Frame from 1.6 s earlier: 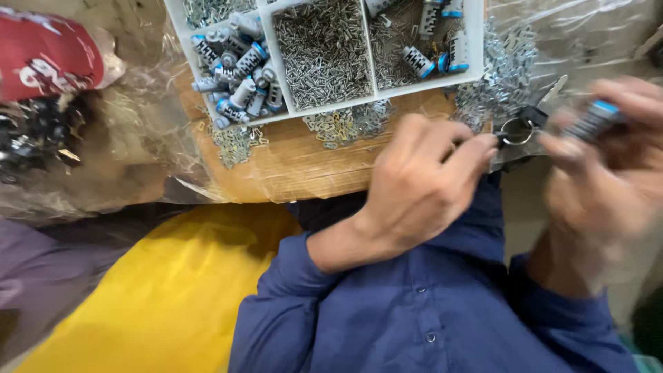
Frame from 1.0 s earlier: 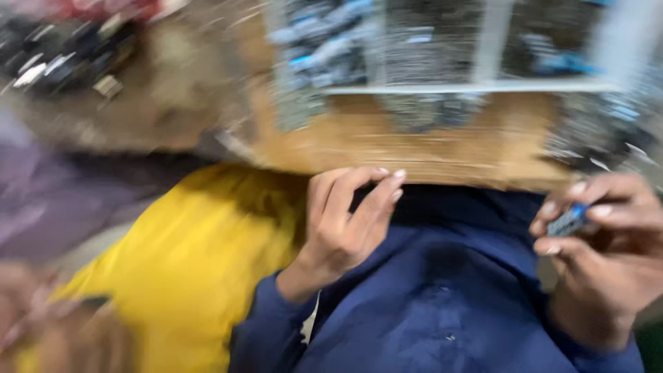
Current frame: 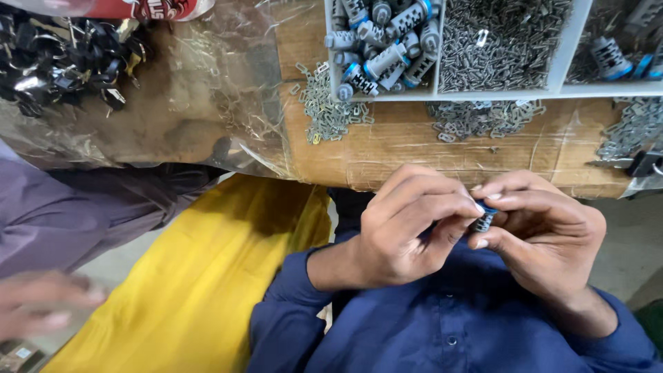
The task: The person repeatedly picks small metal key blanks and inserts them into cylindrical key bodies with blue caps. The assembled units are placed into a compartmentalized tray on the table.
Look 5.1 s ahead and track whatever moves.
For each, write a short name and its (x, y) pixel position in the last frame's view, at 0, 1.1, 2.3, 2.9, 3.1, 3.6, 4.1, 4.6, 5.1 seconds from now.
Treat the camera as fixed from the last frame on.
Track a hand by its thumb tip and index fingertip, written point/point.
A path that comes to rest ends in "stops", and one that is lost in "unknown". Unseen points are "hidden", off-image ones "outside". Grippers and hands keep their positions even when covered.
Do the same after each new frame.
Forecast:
grey lock cylinder with blue cap: (484, 217) (502, 204) (530, 212) (576, 232) (648, 240) (621, 230) (517, 209) (498, 221) (510, 219)
left hand: (463, 219)/(469, 210) (364, 174)/(359, 176) (538, 216)/(541, 213) (573, 213)/(593, 190) (654, 152)/outside (552, 194)/(569, 176) (500, 231)/(525, 221) (425, 172)/(390, 125) (413, 187)/(410, 155)
right hand: (480, 230)/(489, 197) (495, 220)/(506, 184) (525, 229)/(543, 196) (571, 251)/(594, 218) (632, 253)/outside (609, 247)/(639, 213) (512, 235)/(523, 200) (497, 232)/(504, 195) (503, 232)/(515, 197)

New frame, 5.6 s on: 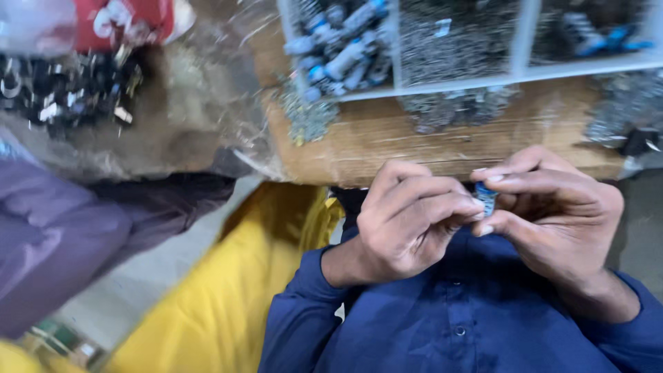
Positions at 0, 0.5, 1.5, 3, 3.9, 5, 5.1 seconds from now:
grey lock cylinder with blue cap: (485, 199) (502, 206) (597, 227) (547, 203) (522, 195) hidden hidden
grey lock cylinder with blue cap: (583, 33) (583, 33) (583, 33) (583, 33) (583, 33) (567, 1) outside
pair of black-headed keys on a ring: (644, 143) (644, 143) (644, 143) (644, 143) (391, 172) hidden hidden
left hand: (477, 208)/(471, 199) (500, 213)/(509, 202) (552, 176)/(568, 126) (542, 218)/(553, 205) (504, 193)/(494, 171) (424, 25)/outside (432, 34)/(415, 16)
right hand: (481, 215)/(493, 176) (499, 227)/(514, 186) (587, 238)/(618, 200) (543, 222)/(562, 180) (549, 203)/(544, 187) (581, 20)/outside outside

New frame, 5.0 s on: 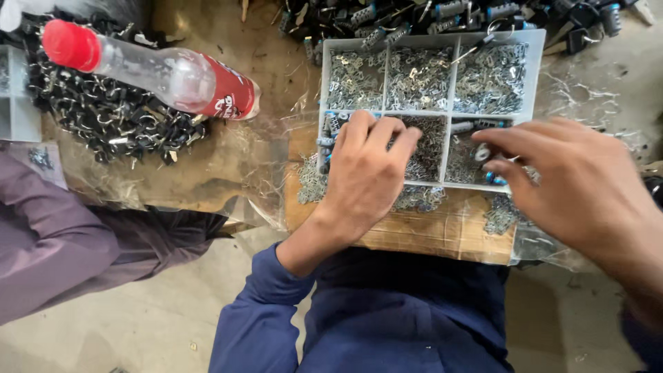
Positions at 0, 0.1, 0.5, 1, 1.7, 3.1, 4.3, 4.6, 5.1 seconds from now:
grey lock cylinder with blue cap: (484, 153) (485, 134) (446, 122) (458, 127) (453, 130) (455, 135) (452, 140) (465, 128) (461, 136)
left hand: (417, 147)/(419, 136) (421, 153)/(413, 143) (420, 152)/(420, 138) (430, 144)/(438, 124) (436, 132)/(431, 120) (439, 133)/(433, 124) (440, 140)/(433, 127) (428, 138)/(427, 131) (440, 132)/(431, 125)
right hand: (487, 160)/(476, 133) (502, 137)/(488, 122) (447, 137)/(449, 107) (451, 138)/(465, 116) (448, 141)/(461, 120) (449, 148)/(466, 128) (457, 148)/(463, 130) (460, 144)/(468, 115) (453, 149)/(463, 133)

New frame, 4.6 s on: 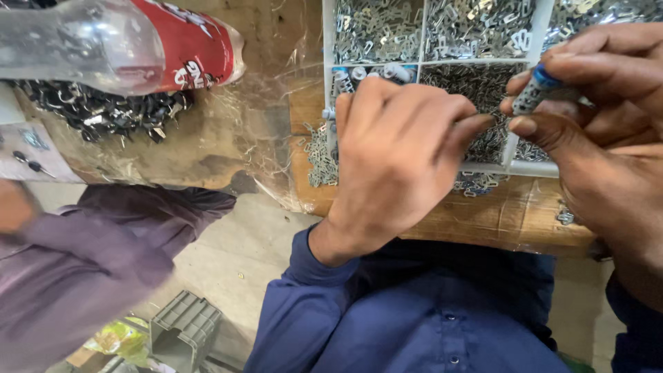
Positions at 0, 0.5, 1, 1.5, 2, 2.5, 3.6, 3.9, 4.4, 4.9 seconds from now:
grey lock cylinder with blue cap: (534, 90) (524, 106) (524, 100) (518, 110) (519, 115) (523, 118) (536, 84) (525, 101) (513, 114) (512, 112)
left hand: (470, 119)/(468, 110) (492, 120)/(477, 109) (488, 118)/(473, 106) (494, 115)/(487, 106) (509, 132)/(501, 116) (513, 122)/(501, 114) (477, 117)/(466, 102) (502, 115)/(490, 106) (501, 126)/(493, 110) (479, 112)/(477, 97)
right hand: (519, 114)/(543, 69) (507, 124)/(530, 102) (509, 123)/(536, 91) (502, 121)/(526, 103) (503, 133)/(549, 111) (502, 131)/(558, 107) (515, 111)/(569, 62) (512, 122)/(555, 85) (502, 131)/(537, 110) (504, 125)/(547, 91)

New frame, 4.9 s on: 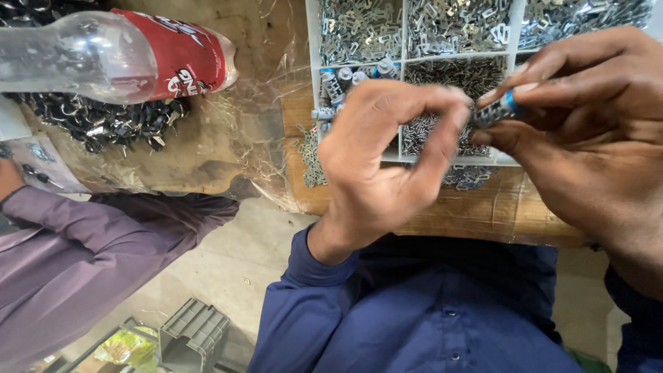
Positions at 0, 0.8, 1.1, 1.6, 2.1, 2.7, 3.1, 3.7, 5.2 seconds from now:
grey lock cylinder with blue cap: (495, 109) (502, 104) (501, 97) (623, 102) (545, 356) (525, 297) (501, 246) (656, 291) outside
left hand: (460, 109)/(456, 95) (468, 126)/(461, 115) (459, 123)/(463, 117) outside outside (334, 224)/(338, 220) (335, 151)/(334, 139) unknown
right hand: (489, 122)/(526, 87) (491, 118)/(518, 95) (494, 116)/(522, 85) (563, 181)/(601, 145) (534, 365)/(573, 358) (518, 310)/(549, 286) (498, 265)/(525, 229) (635, 307)/outside outside

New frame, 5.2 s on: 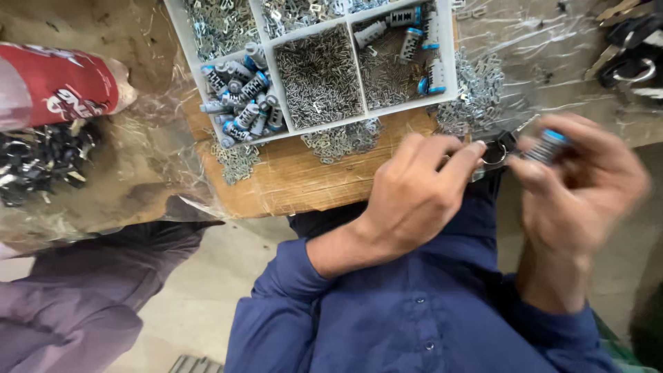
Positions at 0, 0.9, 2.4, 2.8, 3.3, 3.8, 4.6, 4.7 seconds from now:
grey lock cylinder with blue cap: (544, 149) (502, 213) (402, 222) (366, 260) (408, 233) (419, 233) (397, 222) (396, 218)
pair of black-headed keys on a ring: (493, 152) hidden (458, 157) stops
left hand: (477, 168)/(482, 148) (328, 235)/(325, 218) (389, 221)/(385, 215) (362, 256)/(354, 241) (359, 210)/(357, 199) (361, 207)/(350, 175) (381, 227)/(381, 218) (377, 235)/(384, 224)
right hand: (533, 159)/(574, 134) (483, 227)/(502, 191) (403, 236)/(405, 208) (380, 264)/(372, 240) (405, 245)/(408, 219) (413, 242)/(419, 215) (397, 237)/(400, 206) (398, 238)/(399, 207)

